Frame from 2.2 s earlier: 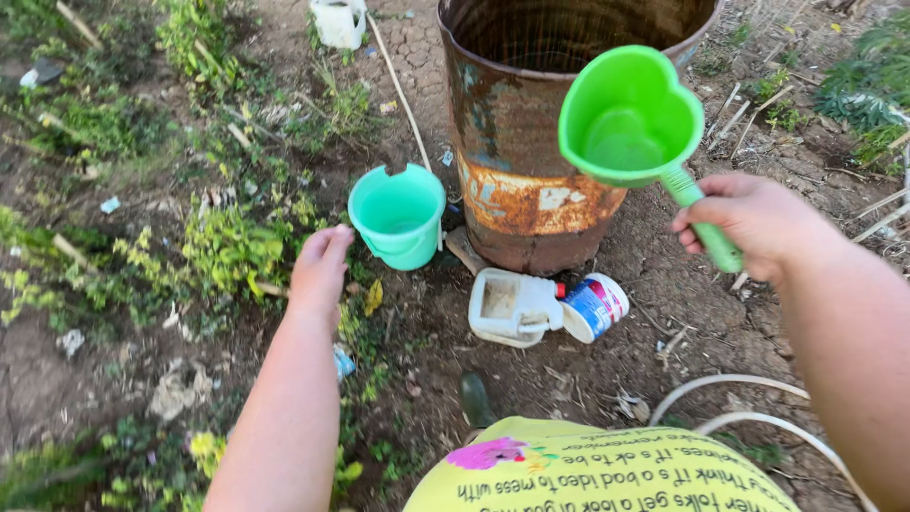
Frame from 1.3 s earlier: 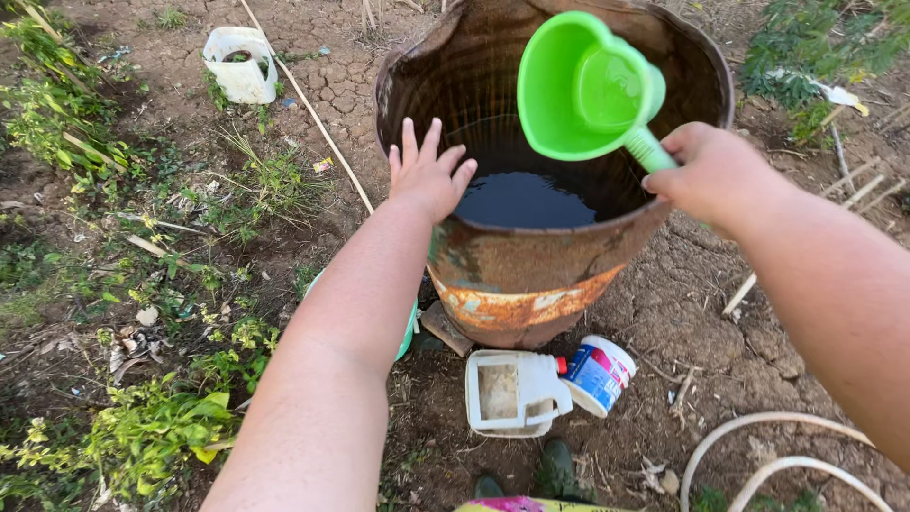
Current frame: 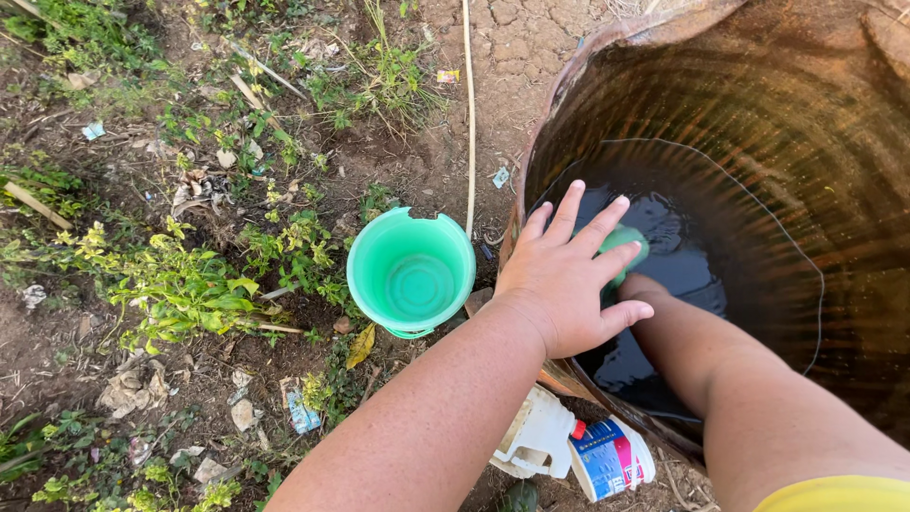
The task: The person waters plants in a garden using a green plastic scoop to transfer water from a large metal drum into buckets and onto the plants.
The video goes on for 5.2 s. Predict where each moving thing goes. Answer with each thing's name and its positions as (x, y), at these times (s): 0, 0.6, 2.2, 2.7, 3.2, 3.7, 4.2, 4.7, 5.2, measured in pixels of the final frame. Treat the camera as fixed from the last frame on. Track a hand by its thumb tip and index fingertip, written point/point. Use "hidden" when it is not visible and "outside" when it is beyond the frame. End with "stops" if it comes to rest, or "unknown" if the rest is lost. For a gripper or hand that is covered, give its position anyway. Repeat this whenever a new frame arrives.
green heart-shaped plastic scoop: (620, 256) (622, 184) outside outside outside hidden hidden hidden hidden
right hand: (630, 297)/(639, 292) (638, 242)/(645, 255) outside outside outside unknown

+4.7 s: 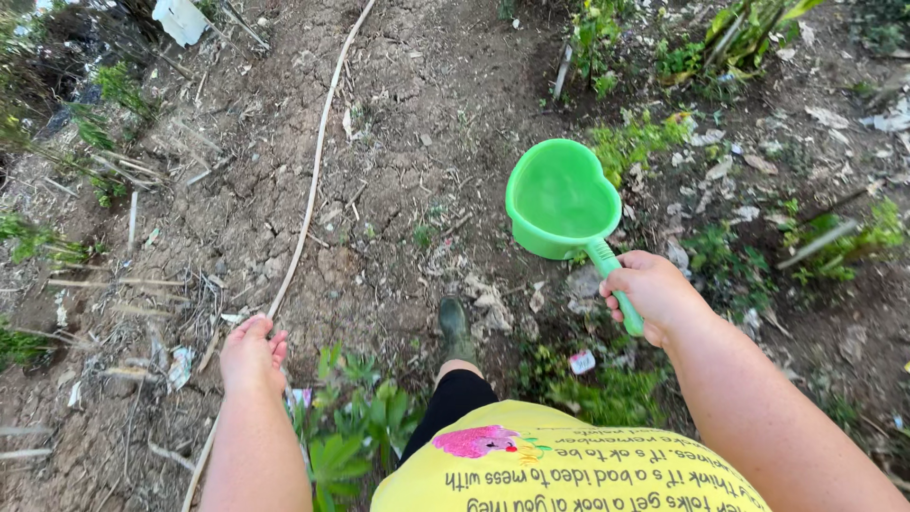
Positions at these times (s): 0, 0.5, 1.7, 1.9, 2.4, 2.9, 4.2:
green heart-shaped plastic scoop: (564, 203) (506, 18) outside outside outside outside outside
left hand: (263, 319)/(259, 316) (262, 118)/(261, 119) outside outside outside outside outside
right hand: (608, 282)/(602, 275) (529, 86)/(531, 85) outside outside outside outside outside

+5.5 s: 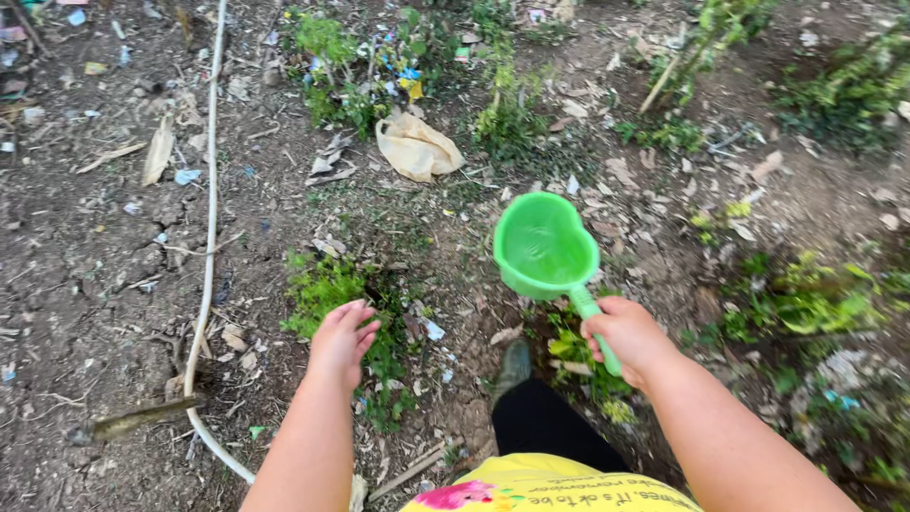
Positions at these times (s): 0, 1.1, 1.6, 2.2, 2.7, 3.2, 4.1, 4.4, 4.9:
green heart-shaped plastic scoop: (547, 250) outside outside outside outside outside outside outside outside
left hand: (357, 306)/(360, 303) (280, 108)/(285, 110) outside outside outside outside outside outside outside
right hand: (585, 327)/(584, 322) (506, 27)/(503, 27) outside outside outside outside outside stops

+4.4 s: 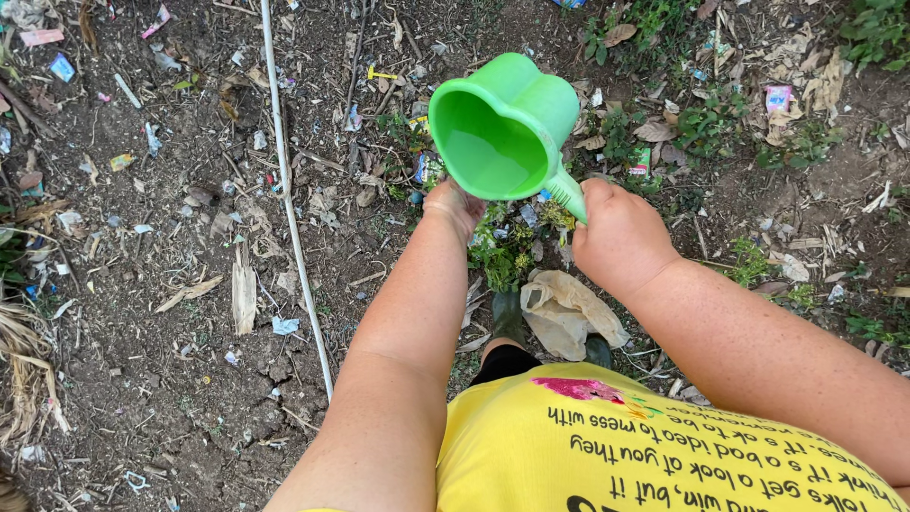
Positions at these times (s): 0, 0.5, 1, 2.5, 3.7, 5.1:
green heart-shaped plastic scoop: (503, 131) (486, 126) (473, 111) (512, 151) outside outside
left hand: (464, 173)/(472, 174) (441, 180)/(452, 178) (445, 173)/(452, 170) (453, 171)/(459, 173) (809, 426)/(800, 423) outside
right hand: (584, 226)/(588, 201) (571, 223)/(575, 192) (565, 213)/(565, 177) (599, 258)/(597, 228) outside outside

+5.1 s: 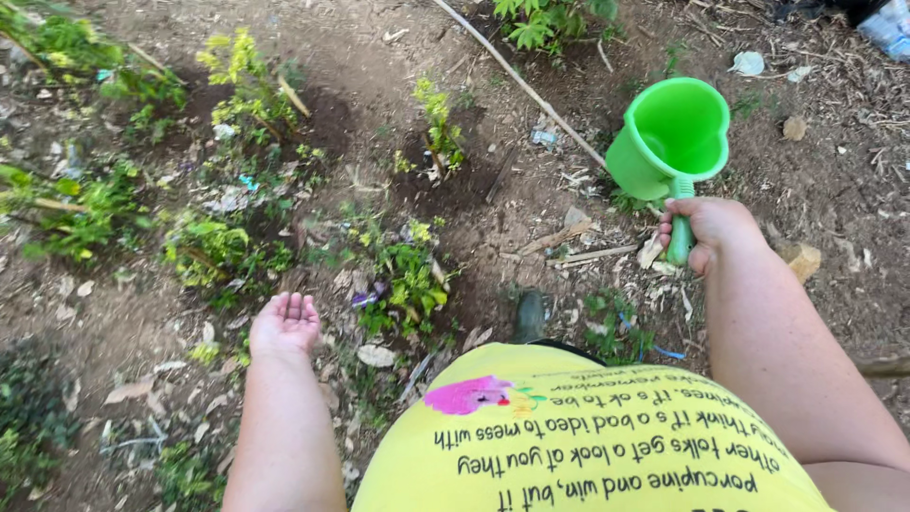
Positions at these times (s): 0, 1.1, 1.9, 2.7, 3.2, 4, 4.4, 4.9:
green heart-shaped plastic scoop: (670, 144) outside outside outside outside outside outside outside
left hand: (281, 299)/(287, 298) (349, 45)/(355, 50) (328, 87)/(333, 90) outside outside outside outside outside
right hand: (672, 205)/(667, 210) outside outside outside outside outside outside outside

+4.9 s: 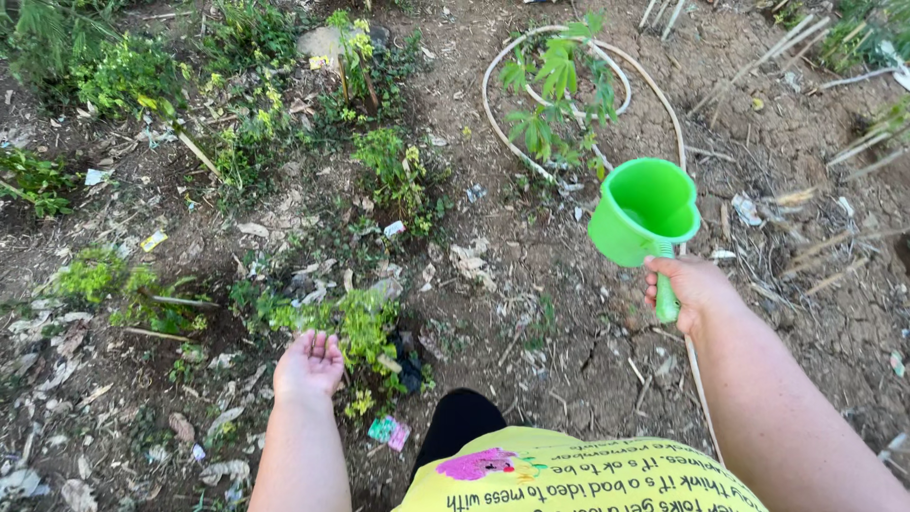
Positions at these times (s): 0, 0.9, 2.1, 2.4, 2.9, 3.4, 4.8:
green heart-shaped plastic scoop: (646, 216) outside outside outside outside outside outside
left hand: (305, 334)/(312, 331) (283, 101)/(289, 102) outside outside outside outside outside
right hand: (649, 263)/(652, 267) (539, 29)/(543, 35) outside outside outside outside outside

